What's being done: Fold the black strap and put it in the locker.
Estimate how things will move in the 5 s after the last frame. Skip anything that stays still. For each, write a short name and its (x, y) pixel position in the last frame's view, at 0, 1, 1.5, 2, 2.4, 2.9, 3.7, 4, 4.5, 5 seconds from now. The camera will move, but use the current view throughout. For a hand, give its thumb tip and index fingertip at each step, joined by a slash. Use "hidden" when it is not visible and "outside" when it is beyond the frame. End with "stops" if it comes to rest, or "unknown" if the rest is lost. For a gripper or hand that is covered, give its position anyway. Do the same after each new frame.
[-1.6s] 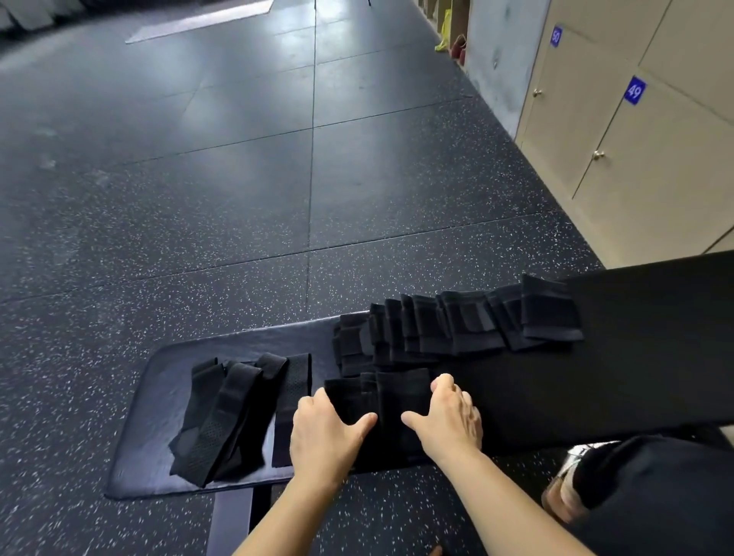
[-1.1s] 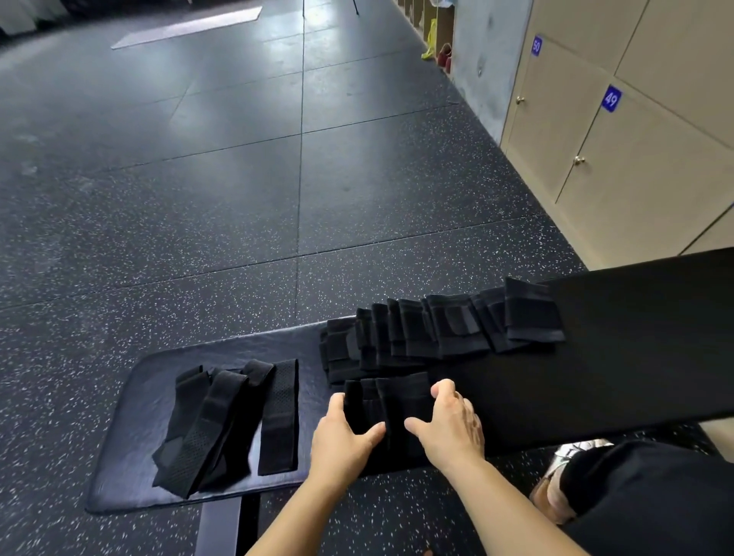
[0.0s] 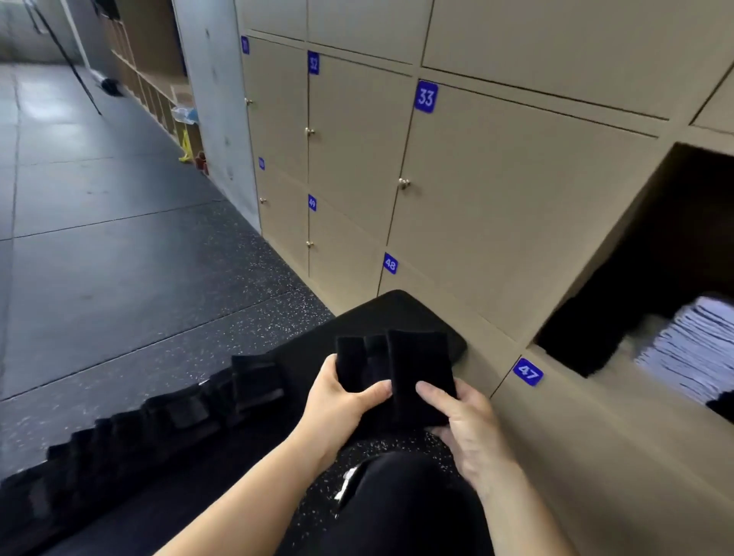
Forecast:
folded black strap: (419, 374) (565, 369) (583, 355) (627, 319) (608, 316) (595, 321) (595, 321) (603, 318) stops
folded black strap: (378, 367) hidden hidden (540, 343) (530, 334) (525, 343) (526, 341) (537, 337) (578, 364) (611, 371)
left hand: (397, 387)/(371, 358) (558, 374)/(543, 357) (575, 364)/(560, 349) (537, 339)/(525, 325) (528, 331)/(517, 317) (523, 340)/(511, 326) (523, 338)/(512, 324) (535, 334)/(522, 318) (568, 351)/(552, 341) (571, 348)/(559, 334)
right hand: (414, 390)/(415, 376) (590, 389)/(593, 392) (612, 374)/(623, 397) (658, 325)/(660, 340) (632, 319)/(636, 322) (623, 323)/(637, 321) (610, 331)/(632, 335) (626, 332)/(650, 326) (609, 380)/(612, 373) (642, 390)/(642, 381)

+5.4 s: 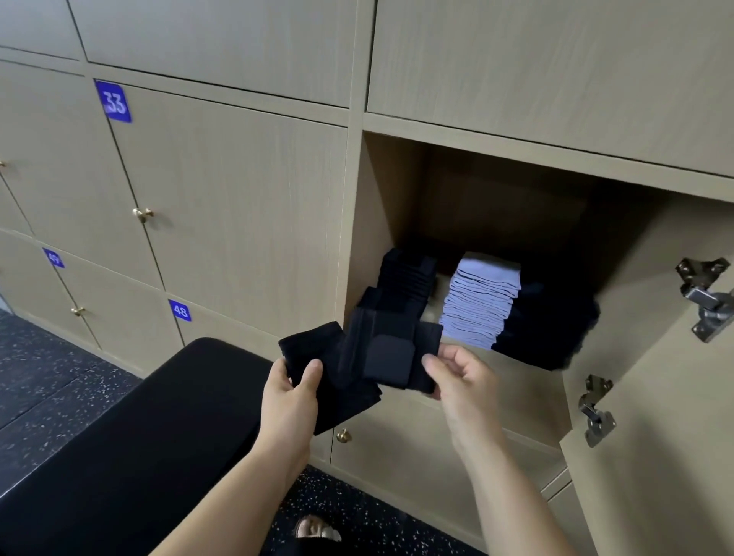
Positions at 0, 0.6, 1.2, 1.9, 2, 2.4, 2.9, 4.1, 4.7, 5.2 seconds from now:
folded black strap: (396, 350) (396, 301) (393, 307) (391, 308) (391, 308) (391, 308) (391, 308) hidden hidden hidden
folded black strap: (325, 369) (319, 355) (324, 360) (332, 372) (335, 384) (353, 411) (397, 443) (392, 292) (389, 300) (391, 302)
folded black strap: hidden hidden hidden hidden hidden hidden (331, 383) (322, 353) (323, 361) (323, 361)
left hand: (317, 360)/(321, 353) (309, 353)/(311, 348) (313, 357)/(316, 352) (322, 364)/(325, 357) (326, 375)/(328, 369) (330, 389)/(332, 381) (343, 390)/(330, 364) (308, 352)/(306, 338) (309, 360)/(309, 346) (309, 359)/(307, 346)
right hand: (425, 357)/(424, 351) (414, 306)/(417, 304) (413, 307)/(416, 311) (358, 387)/(360, 382) (362, 399)/(364, 387) (381, 414)/(384, 413) (407, 404)/(408, 391) (414, 295)/(416, 293) (417, 304)/(423, 303) (417, 309)/(438, 302)

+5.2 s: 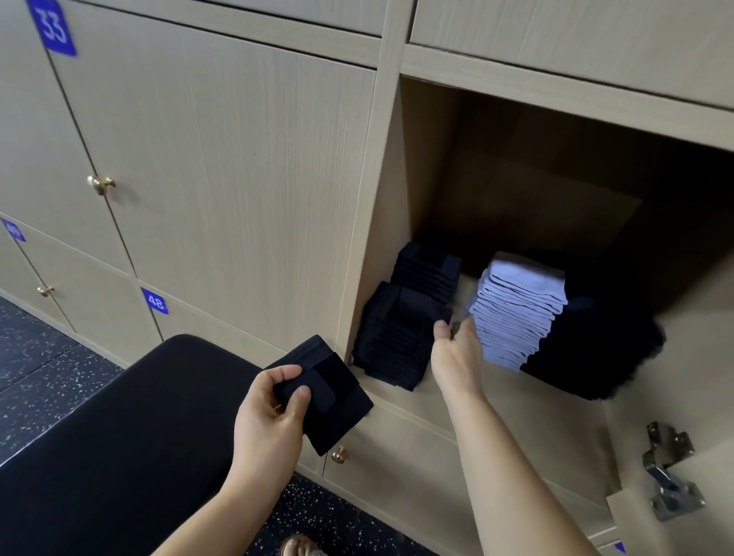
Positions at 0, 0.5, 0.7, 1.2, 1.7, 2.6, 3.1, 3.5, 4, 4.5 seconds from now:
folded black strap: (321, 392) (372, 409) (392, 419) (429, 360) (415, 306) (410, 309) (411, 310) (405, 305) (406, 300) (414, 283)
stack of folded black straps: (393, 353) (393, 353) (393, 353) (393, 353) (393, 353) (393, 353) (393, 353) (390, 346) (390, 338) (396, 324)
left hand: (303, 387)/(302, 369) (352, 404)/(316, 367) (354, 412)/(330, 383) (375, 373)/(366, 345) (372, 362)/(359, 333) (401, 342)/(383, 303) (390, 373)/(369, 332) (409, 413)/(376, 370) (412, 424)/(382, 380) (419, 406)/(388, 362)
right hand: (441, 323)/(465, 314) (397, 433)/(392, 435) (429, 437)/(417, 437) (461, 369)/(461, 367) (437, 308)/(438, 305) (422, 318)/(450, 308) (442, 323)/(458, 299) (415, 319)/(419, 290) (406, 314)/(405, 289) (414, 300)/(412, 276)

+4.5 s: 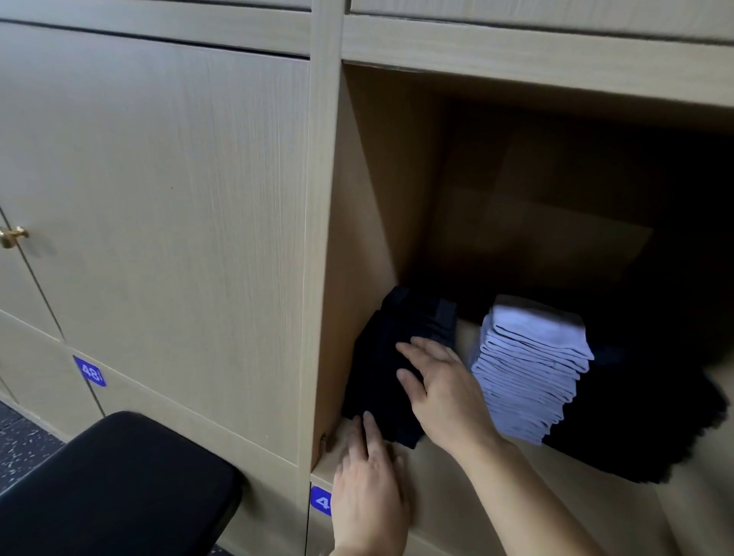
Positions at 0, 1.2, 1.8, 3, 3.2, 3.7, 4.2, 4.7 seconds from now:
left hand: (417, 502)/(374, 439) (348, 446)/(333, 417) unknown
right hand: (401, 363)/(397, 331) (417, 373)/(412, 341) unknown

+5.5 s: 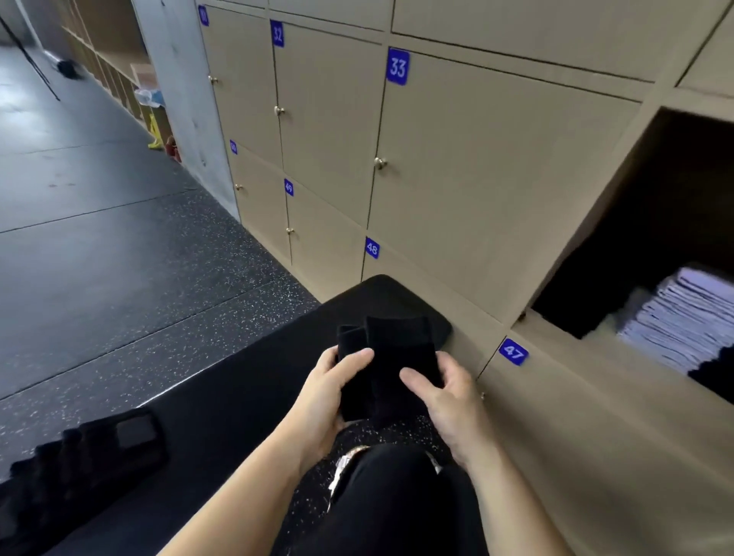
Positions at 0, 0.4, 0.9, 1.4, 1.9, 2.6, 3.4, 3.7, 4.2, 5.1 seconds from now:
folded black strap: (401, 361) (491, 379) (643, 380) (632, 384) (628, 362) (616, 361) (615, 358) (628, 355) stops
folded black strap: (354, 365) (445, 385) (564, 385) (578, 362) (581, 351) (579, 352) (584, 355) (593, 359) (606, 371) (654, 403)
left hand: (370, 355)/(376, 350) (468, 368)/(463, 368) (551, 360)/(541, 360) (596, 357)/(575, 349) (585, 338)/(573, 336) (572, 338)/(558, 331) (582, 342)/(565, 334) (590, 342)/(571, 334) (608, 358)/(586, 348) (611, 369)/(585, 355)
right hand: (399, 368)/(404, 348) (503, 394)/(509, 381) (658, 404)/(661, 406) (647, 380)/(653, 375) (642, 380)/(641, 380) (634, 370)/(640, 375) (622, 375)/(643, 364) (634, 355)/(633, 354) (622, 381)/(634, 389) (687, 401)/(679, 396)

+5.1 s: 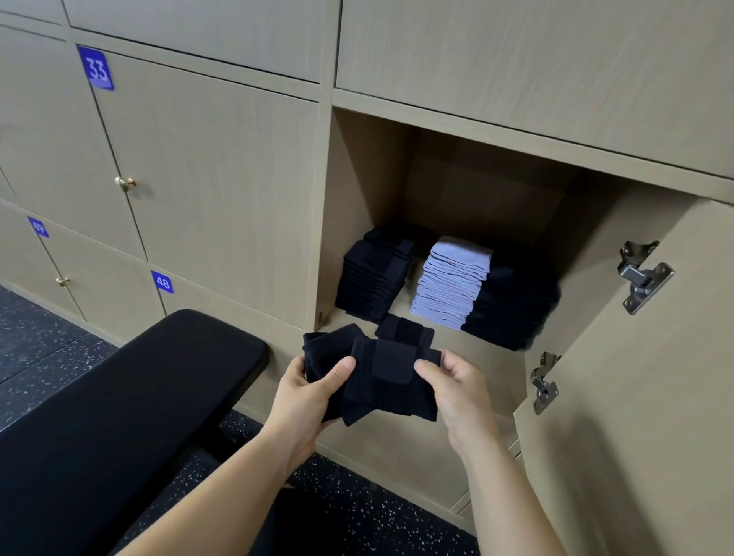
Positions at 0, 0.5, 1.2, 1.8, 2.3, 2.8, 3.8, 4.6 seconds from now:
folded black strap: (392, 376) (418, 359) (410, 330) (406, 331) (407, 326) (407, 326) hidden hidden
folded black strap: (331, 361) (357, 351) (354, 351) (353, 350) (363, 354) (391, 367) (416, 322) (408, 327)
folded black strap: hidden hidden hidden hidden (325, 341) (333, 348) (350, 351) (349, 352)
left hand: (351, 357)/(339, 349) (368, 350)/(356, 338) (352, 343)/(341, 331) (352, 343)/(340, 330) (357, 344)/(345, 337) (339, 331)/(335, 333) (350, 341)/(346, 334) (350, 343)/(346, 334)
right hand: (417, 365)/(410, 362) (440, 364)/(437, 360) (426, 335)/(424, 332) (426, 337)/(429, 333) (379, 358)/(387, 367) (400, 360)/(402, 357) (433, 329)/(435, 329) (406, 334)/(419, 330)

